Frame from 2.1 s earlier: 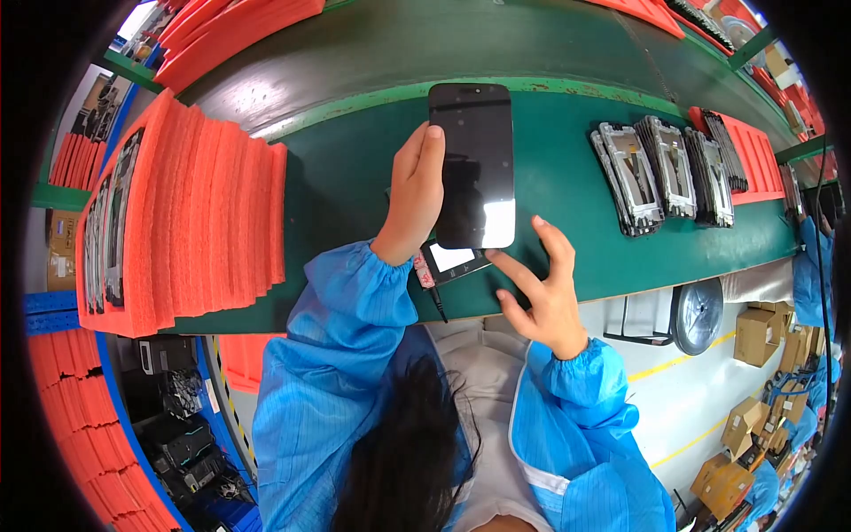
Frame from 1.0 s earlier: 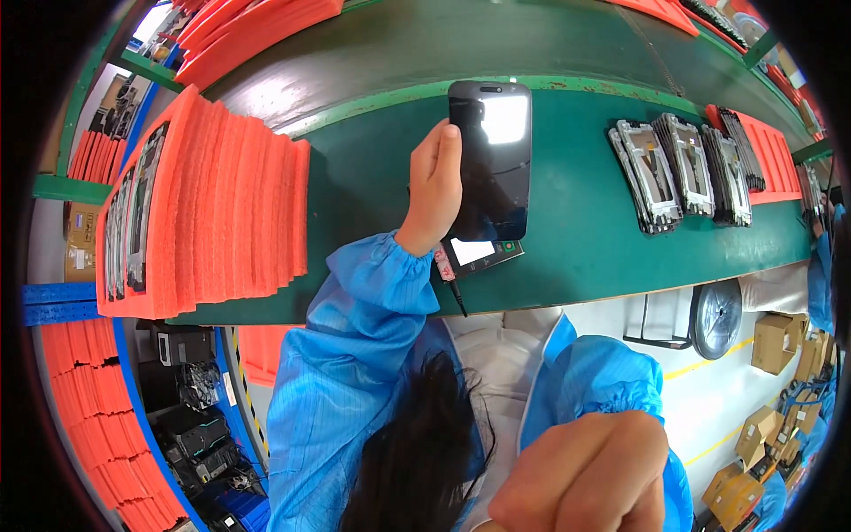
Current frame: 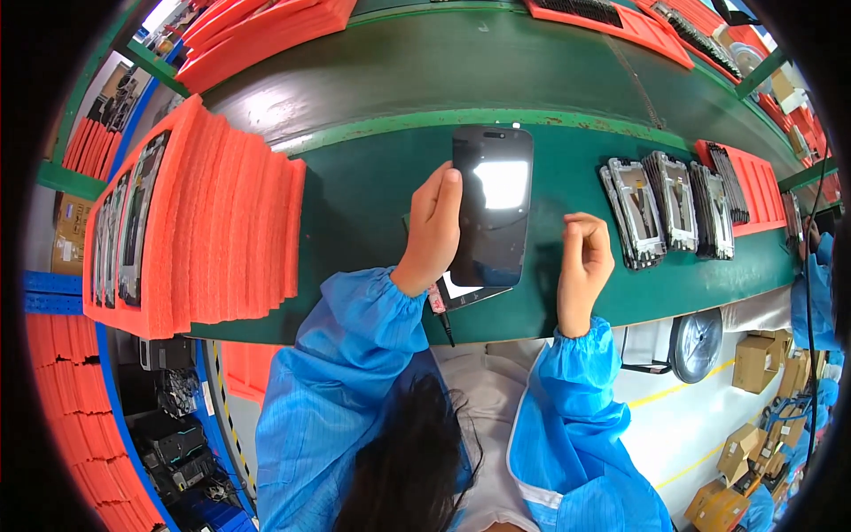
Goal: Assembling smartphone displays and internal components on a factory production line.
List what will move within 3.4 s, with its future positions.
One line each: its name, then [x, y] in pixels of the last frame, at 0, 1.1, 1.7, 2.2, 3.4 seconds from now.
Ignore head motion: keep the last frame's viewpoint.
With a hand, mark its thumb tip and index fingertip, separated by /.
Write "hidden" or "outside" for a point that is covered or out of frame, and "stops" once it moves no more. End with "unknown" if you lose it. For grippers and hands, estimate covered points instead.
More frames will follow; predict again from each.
smartphone display assembly: [491, 206] [496, 210] [491, 209] [500, 221] [562, 176]
left hand: [451, 169]/[477, 179] [459, 176]/[481, 192] [455, 174]/[478, 192] [468, 167]/[500, 180] [498, 192]/[495, 198]
right hand: [563, 229]/[569, 231] [503, 276]/[500, 240] [509, 279]/[503, 250] [536, 242]/[544, 190] [553, 206]/[550, 196]

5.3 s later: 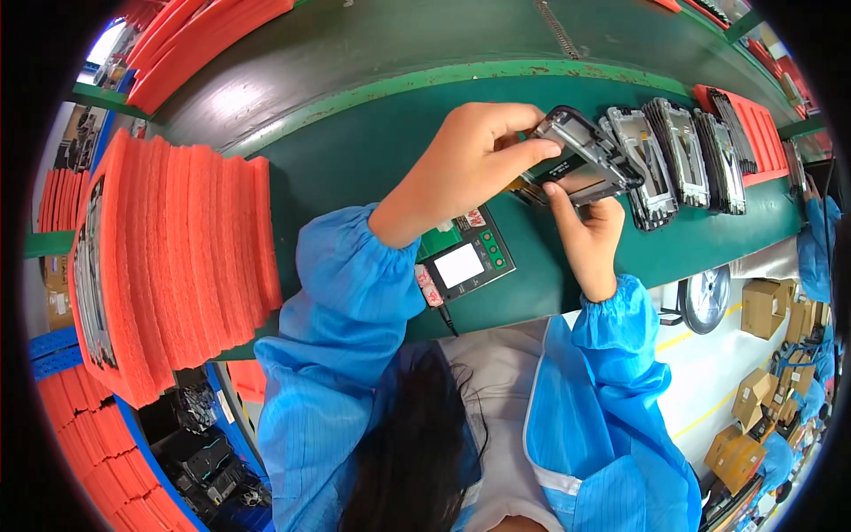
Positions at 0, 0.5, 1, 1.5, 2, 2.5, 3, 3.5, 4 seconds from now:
smartphone display assembly: [580, 160] [568, 149] [580, 162] [567, 158] [553, 141] stops
orange tester flex cable: [520, 190] [520, 190] [517, 184] [513, 179] [501, 181] stops
left hand: [537, 145]/[541, 130] [537, 136]/[547, 130] [545, 166]/[536, 158] [507, 189]/[496, 191] [497, 189]/[505, 200] [499, 189]/[509, 203] [497, 191]/[500, 214] [494, 191]/[494, 216] [490, 187]/[496, 209]
right hand: [549, 188]/[549, 185] [562, 211]/[568, 188] [549, 197]/[553, 193] [536, 188]/[532, 186] [527, 179]/[516, 170] [524, 175]/[513, 165] stops

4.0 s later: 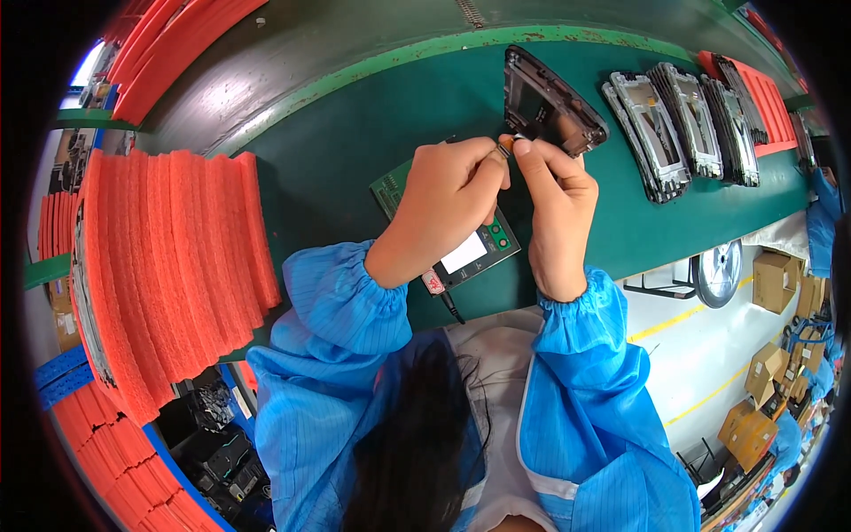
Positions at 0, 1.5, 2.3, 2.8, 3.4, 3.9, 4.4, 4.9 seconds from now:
smartphone display assembly: [551, 102] hidden [547, 106] [546, 112] [545, 113] [479, 173] [449, 125] [457, 137]
left hand: [489, 162]/[497, 185] [493, 164]/[497, 188] [495, 162]/[498, 186] [500, 165]/[500, 183] [499, 166]/[504, 190] [451, 106]/[490, 120] [390, 108]/[419, 85] [396, 125]/[428, 99]

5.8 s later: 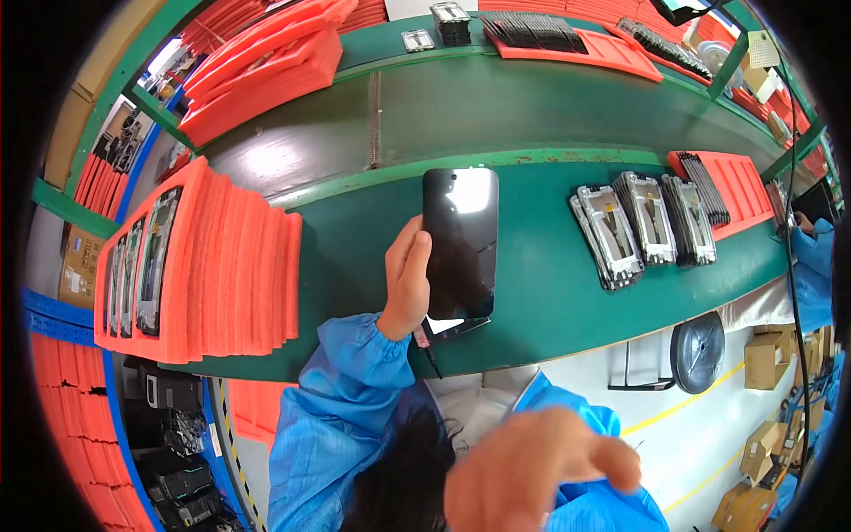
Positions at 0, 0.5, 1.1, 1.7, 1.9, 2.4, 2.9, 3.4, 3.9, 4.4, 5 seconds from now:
smartphone display assembly: [460, 243] [456, 244] [454, 238] [447, 233] [444, 232] [440, 236] [506, 220] [508, 200] [506, 207] [500, 209] [508, 211]
left hand: [424, 232]/[447, 215] [418, 231]/[439, 216] [416, 232]/[433, 214] [410, 228]/[432, 211] [407, 224]/[430, 214] [398, 221]/[420, 211] [466, 209]/[484, 226] [460, 236]/[457, 223] [461, 246]/[466, 239] [464, 253]/[473, 240] [468, 244]/[472, 237]
right hand: [644, 444]/[514, 494] [523, 247]/[526, 217] [470, 321]/[462, 273] [494, 318]/[488, 292] [502, 337]/[492, 313] [503, 324]/[494, 299] [507, 227]/[502, 205] [501, 215]/[483, 211] [487, 222]/[477, 216] [481, 230]/[472, 218] [485, 231]/[477, 228]

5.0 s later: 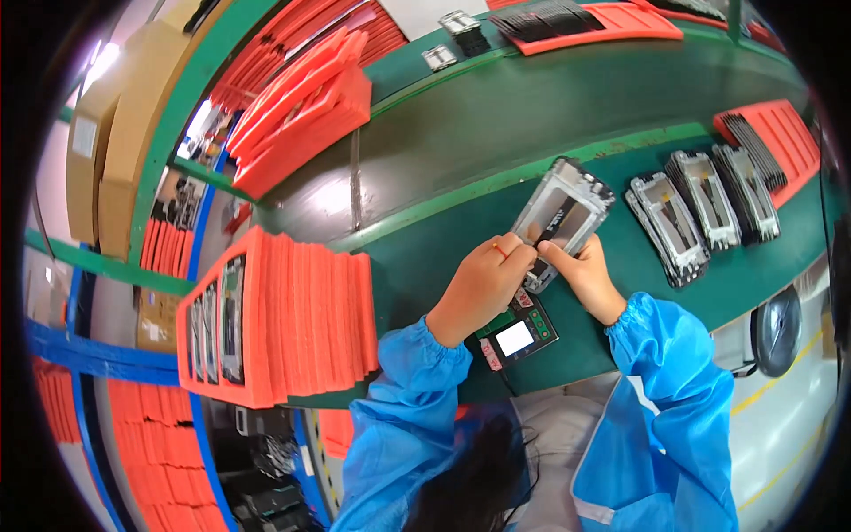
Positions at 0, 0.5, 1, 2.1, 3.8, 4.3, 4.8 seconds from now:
smartphone display assembly: [558, 223] [567, 261] [204, 421] [192, 351] hidden hidden hidden
smartphone display assembly: [709, 198] [709, 198] [709, 198] [709, 198] [722, 207] [693, 216] [607, 260]
left hand: [525, 264]/[526, 258] [535, 264]/[551, 261] [228, 454]/[223, 456] [198, 329]/[193, 339] unknown
right hand: [540, 248]/[532, 245] [574, 246]/[566, 229] [553, 260]/[536, 227] [629, 273]/[624, 246] [706, 252]/[719, 227] [710, 257]/[720, 241] [634, 305]/[605, 292]

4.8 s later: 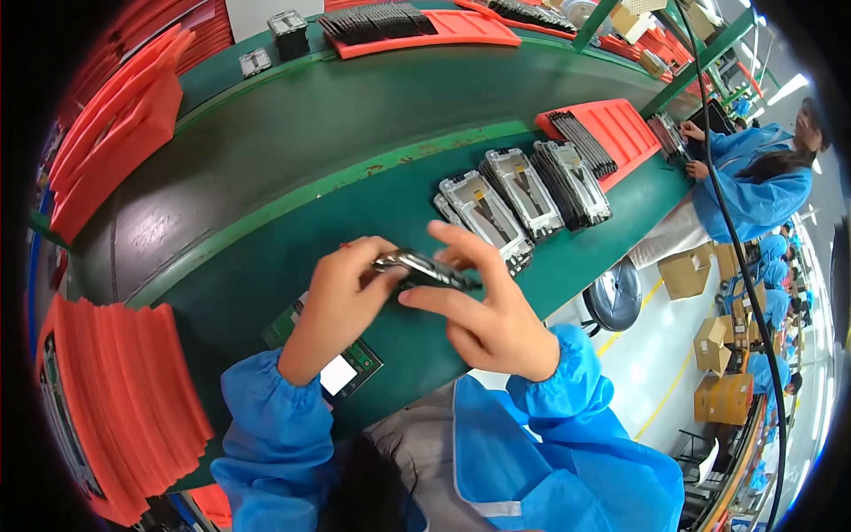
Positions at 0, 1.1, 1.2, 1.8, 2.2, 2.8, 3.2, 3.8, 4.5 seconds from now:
smartphone display assembly: [425, 270] [386, 300] [383, 301] [415, 259] [409, 271] [405, 271] [404, 253] stops
orange tester flex cable: hidden hidden hidden [357, 287] [366, 293] stops
left hand: [402, 275]/[401, 247] [345, 300]/[335, 285] [348, 302]/[337, 289] [365, 297]/[364, 290] [360, 301]/[362, 308] [362, 309]/[367, 316] [366, 306]/[367, 317] stops
right hand: [464, 312]/[430, 306] [392, 314]/[396, 307] [391, 314]/[395, 308] [403, 295]/[404, 291] [400, 302]/[398, 299] [397, 295]/[393, 291] [385, 291]/[376, 285] stops

